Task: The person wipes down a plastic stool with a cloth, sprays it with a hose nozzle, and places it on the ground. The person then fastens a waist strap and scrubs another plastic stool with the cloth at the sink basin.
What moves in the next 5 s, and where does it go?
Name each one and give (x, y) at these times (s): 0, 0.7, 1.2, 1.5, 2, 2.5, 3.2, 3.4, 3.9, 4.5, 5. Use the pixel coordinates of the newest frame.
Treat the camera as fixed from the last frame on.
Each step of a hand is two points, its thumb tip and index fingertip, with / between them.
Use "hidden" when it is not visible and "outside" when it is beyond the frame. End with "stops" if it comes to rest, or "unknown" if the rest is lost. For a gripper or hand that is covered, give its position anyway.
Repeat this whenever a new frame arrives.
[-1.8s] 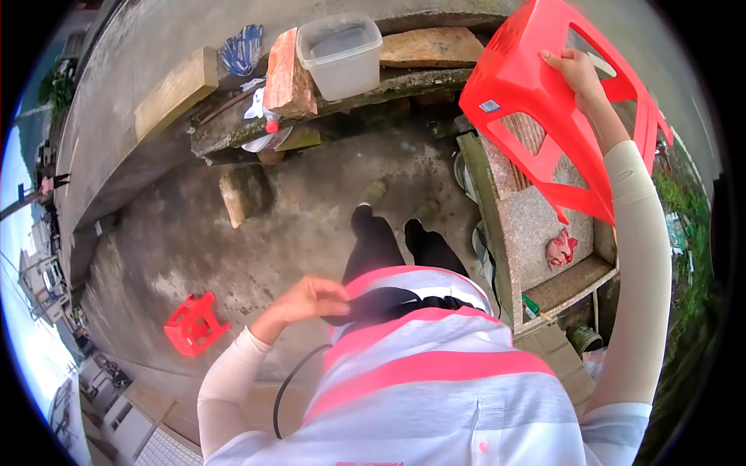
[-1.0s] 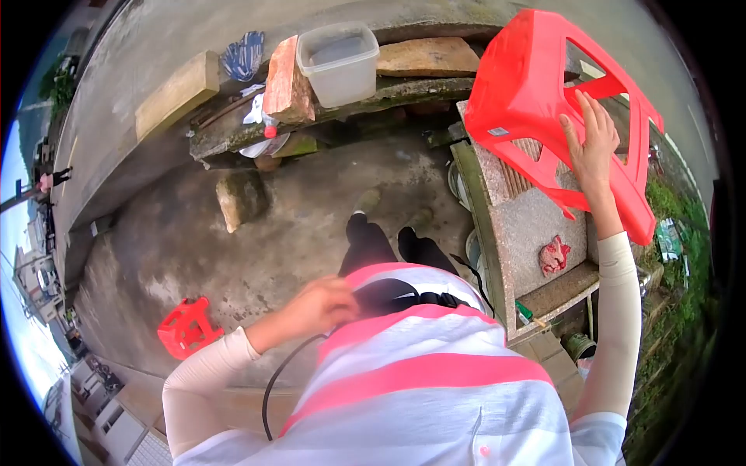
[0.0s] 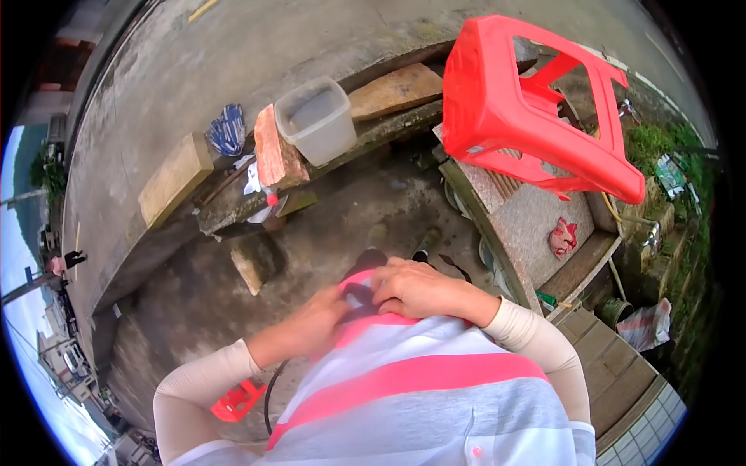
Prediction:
left hand: (341, 325)/(351, 312) (336, 309)/(343, 285) (333, 306)/(338, 291) (329, 311)/(338, 297) (320, 310)/(341, 297) (299, 317)/(308, 308) (348, 283)/(358, 280) (411, 331)/(420, 335) (419, 364)/(425, 374) (407, 395)/(410, 392) (444, 412)/(443, 410)
right hand: (385, 311)/(380, 303) (371, 307)/(373, 300) (365, 306)/(368, 303) (350, 313)/(343, 310) (332, 324)/(329, 318) (319, 342)/(327, 338) (439, 346)/(438, 331) (421, 326)/(415, 313) (419, 392)/(421, 383) (399, 412)/(405, 410) (438, 416)/(441, 414)

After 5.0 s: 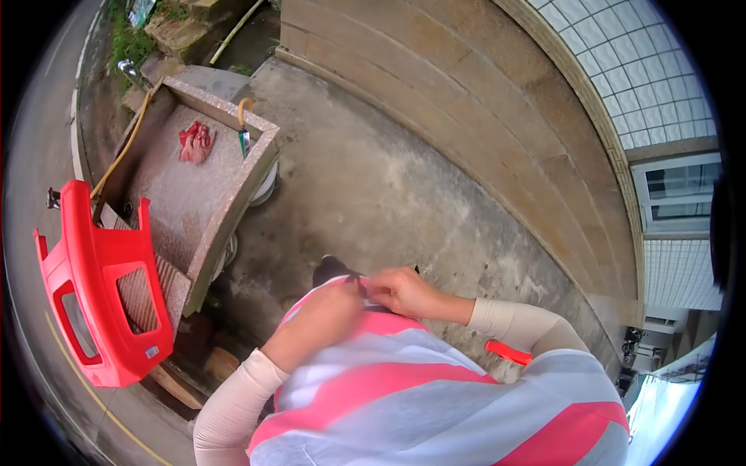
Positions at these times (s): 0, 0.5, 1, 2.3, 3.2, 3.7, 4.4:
green spray nozzle on yellow hose: (244, 142) (244, 142) (244, 142) (244, 142) (244, 142) (243, 161) (243, 149)
left hand: (353, 312)/(353, 311) (380, 288)/(382, 284) (376, 284)/(384, 274) (301, 338)/(299, 323) (213, 290)/(209, 284) (164, 251)/(159, 246) (102, 292)/(70, 287)
right hand: (375, 298)/(371, 295) (388, 284)/(380, 278) (388, 288)/(369, 278) (370, 267)/(367, 266) (253, 201)/(257, 199) (255, 151)/(249, 153) (205, 139)/(202, 139)

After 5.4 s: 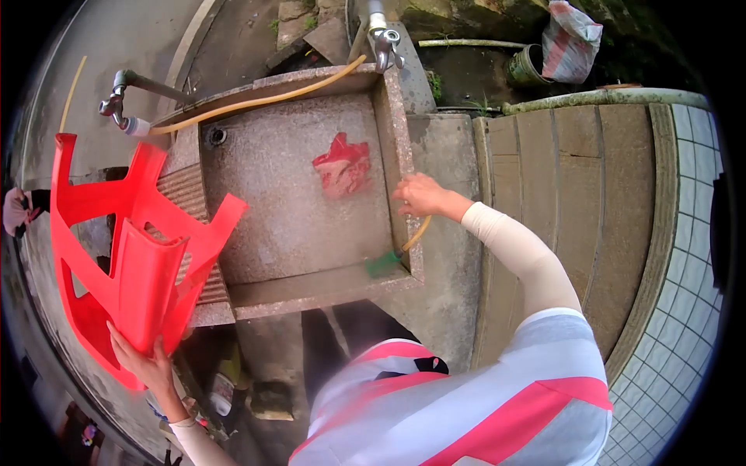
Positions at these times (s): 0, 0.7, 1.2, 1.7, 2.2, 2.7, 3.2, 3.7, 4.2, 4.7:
red plastic stool: (138, 259) (136, 263) (137, 261) (138, 262) (136, 258) (137, 257) (137, 257) (136, 258) (136, 250) (122, 259)
red and white cloth: (343, 167) (343, 167) (343, 167) (343, 167) (343, 167) (343, 167) (343, 167) (343, 167) (343, 167) (342, 183)
green spray nozzle on yellow hose: (384, 263) (375, 264) (368, 265) (369, 267) (373, 268) (376, 269) (372, 267) (371, 268) (381, 268) (381, 268)
right hand: (403, 212)/(397, 198) (393, 278)/(390, 268) (382, 288)/(372, 276) (383, 290)/(374, 277) (387, 280)/(379, 263) (396, 279)/(387, 264) (383, 278)/(388, 272) (382, 279)/(390, 277) (349, 208)/(347, 190) (337, 202)/(345, 181)

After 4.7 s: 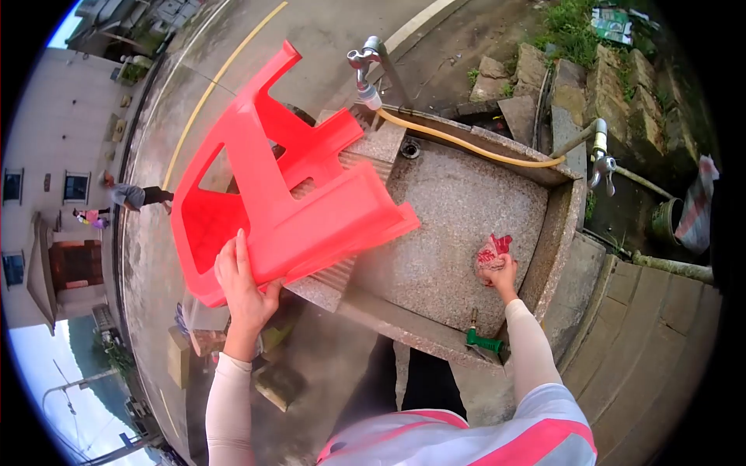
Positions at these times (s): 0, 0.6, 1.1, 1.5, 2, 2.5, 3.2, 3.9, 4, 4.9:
red plastic stool: (277, 192) (221, 235) (229, 256) (212, 267) (222, 248) (250, 234) (252, 237) (258, 239) (252, 241) (241, 233)
red and white cloth: (493, 256) (442, 302) (255, 309) (236, 301) (261, 237) (316, 122) (308, 131) (276, 240) (301, 167) (292, 142)
left hand: (284, 276)/(240, 231) (228, 292)/(219, 277) (257, 302)/(255, 298) (237, 313)/(238, 312) (239, 302)/(239, 310) (243, 301)/(236, 314) (244, 300)/(237, 312) (245, 300)/(240, 308) (237, 297)/(241, 299) (253, 317)/(239, 317)
right hand: (482, 270)/(498, 256) (430, 347)/(470, 302) (252, 337)/(244, 322) (239, 326)/(223, 318) (257, 280)/(262, 252) (307, 150)/(333, 106) (303, 164)/(335, 132) (269, 263)/(282, 238) (285, 192)/(314, 165) (292, 175)/(308, 125)

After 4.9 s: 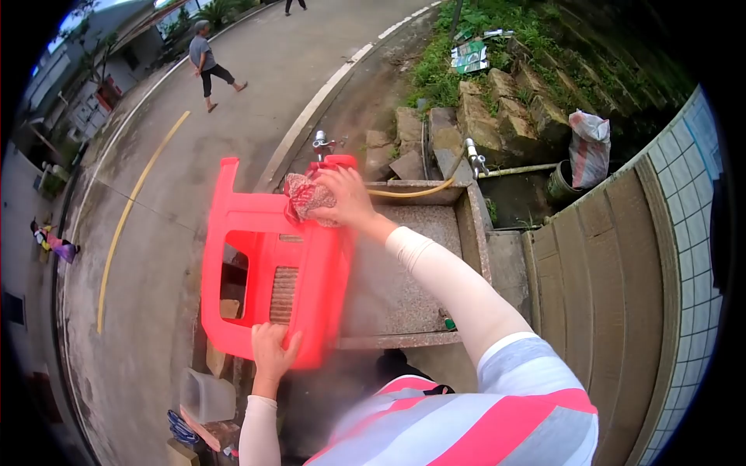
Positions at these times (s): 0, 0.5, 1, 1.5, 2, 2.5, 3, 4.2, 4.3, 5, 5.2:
red plastic stool: (277, 266) (291, 255) (290, 251) (297, 250) (303, 247) (297, 245) (295, 247) (274, 254) (265, 252) (263, 261) (263, 261)
red and white cloth: (307, 195) (327, 188) (320, 178) (346, 174) (395, 199) (360, 215) (363, 216) (364, 232) (351, 213) (218, 202) (238, 205)
left hand: (300, 333)/(287, 339) (323, 279)/(307, 280) (316, 280)/(302, 282) (314, 281)/(304, 285) (313, 280)/(306, 283) (312, 277)/(304, 283) (311, 279)/(302, 282) (316, 276)/(301, 282) (313, 276)/(302, 282) (306, 278)/(304, 286) (304, 275)/(303, 286)
right hand: (312, 213)/(319, 181) (326, 216)/(332, 185) (314, 207)/(328, 174) (339, 198)/(360, 178) (408, 193)/(394, 190) (350, 200)/(356, 178) (355, 201)/(357, 180) (332, 217)/(329, 207) (316, 196)/(306, 178) (215, 223)/(205, 206) (262, 231)/(247, 216)

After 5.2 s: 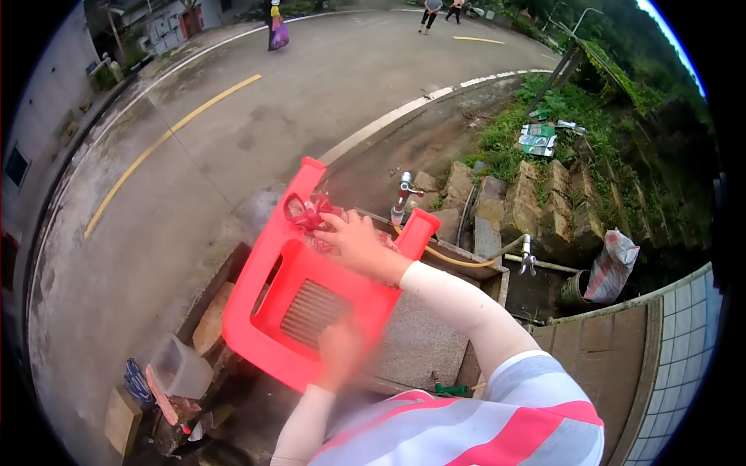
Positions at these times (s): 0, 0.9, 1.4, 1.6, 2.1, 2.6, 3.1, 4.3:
red plastic stool: (321, 285) (336, 293) (322, 299) (319, 290) (312, 290) (329, 271) (330, 279) (332, 284)
red and white cloth: (315, 218) (364, 245) (349, 314) (327, 346) (246, 248) (269, 234) (295, 208) (290, 224)
left hand: (359, 317)/(352, 325) (356, 314)/(351, 317) (226, 316)/(223, 309) (219, 310)/(230, 301) (232, 316)/(230, 304) (241, 270)/(255, 270) (254, 286)/(266, 279) (251, 286)/(267, 286)
right hand: (330, 255)/(320, 233) (373, 275)/(365, 258) (368, 342)/(352, 333) (330, 373)/(317, 368) (254, 260)/(245, 251) (275, 258)/(268, 245) (296, 230)/(294, 220) (296, 244)/(293, 237)

